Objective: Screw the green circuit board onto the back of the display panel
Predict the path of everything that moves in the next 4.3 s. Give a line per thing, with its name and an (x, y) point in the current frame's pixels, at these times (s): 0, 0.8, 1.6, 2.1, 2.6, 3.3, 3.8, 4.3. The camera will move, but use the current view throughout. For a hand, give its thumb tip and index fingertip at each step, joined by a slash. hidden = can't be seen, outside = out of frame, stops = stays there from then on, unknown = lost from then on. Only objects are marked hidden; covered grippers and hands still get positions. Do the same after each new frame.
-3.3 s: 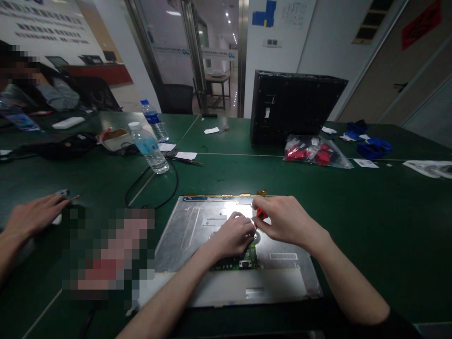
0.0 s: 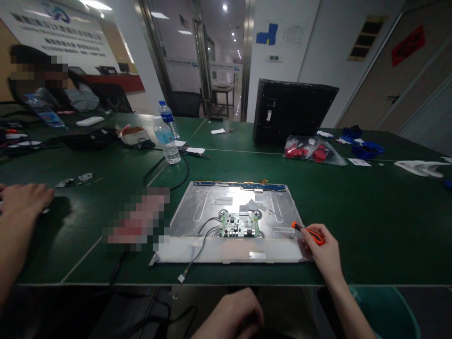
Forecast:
orange and black screwdriver: (307, 233) (304, 231) (282, 198) (280, 194) (283, 201) (279, 206) stops
left hand: (253, 325)/(266, 325) (256, 231)/(259, 235) (254, 243)/(256, 240) (255, 248)/(258, 236) stops
right hand: (301, 229)/(305, 232) (300, 230)/(304, 234) (275, 197)/(286, 197) (278, 197)/(288, 190) (285, 190)/(290, 189) (279, 194)/(284, 194) (278, 196)/(283, 195) (276, 199)/(281, 197)

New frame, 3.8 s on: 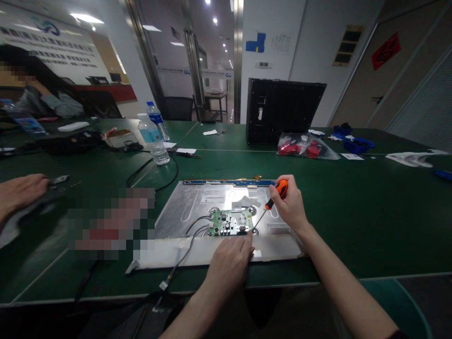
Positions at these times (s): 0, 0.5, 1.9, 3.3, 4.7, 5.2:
orange and black screwdriver: (273, 201) (271, 201) (255, 199) (262, 202) stops
right hand: (271, 187)/(276, 186) (268, 190)/(274, 188) (244, 197)/(250, 190) (251, 200)/(253, 186) (253, 198)/(253, 184) (257, 199)/(254, 185)

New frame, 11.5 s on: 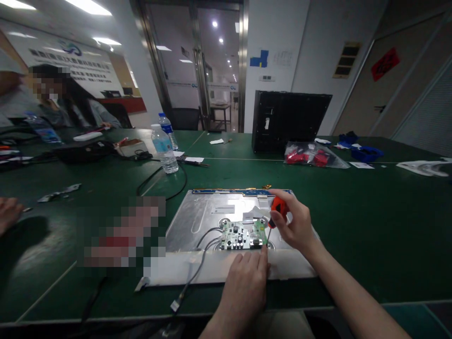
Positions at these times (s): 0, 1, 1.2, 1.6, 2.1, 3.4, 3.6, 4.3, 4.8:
right hand: (272, 210)/(269, 196) (266, 211)/(268, 199) (268, 212)/(266, 197) (268, 205)/(268, 199) (261, 206)/(277, 214) (270, 220)/(261, 208) (264, 225)/(264, 209) (264, 221)/(267, 209) (271, 226)/(263, 207)

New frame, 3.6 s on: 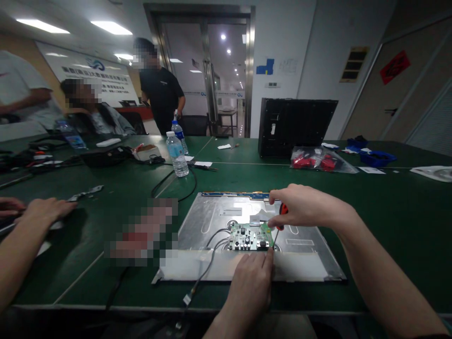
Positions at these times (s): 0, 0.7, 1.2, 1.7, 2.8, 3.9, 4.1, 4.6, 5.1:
right hand: (271, 225)/(271, 211) (271, 222)/(273, 210) (278, 227)/(270, 209) (276, 221)/(269, 208) (266, 208)/(273, 210) (278, 221)/(269, 205) (269, 219)/(272, 206) (275, 230)/(265, 208) (278, 223)/(267, 207)

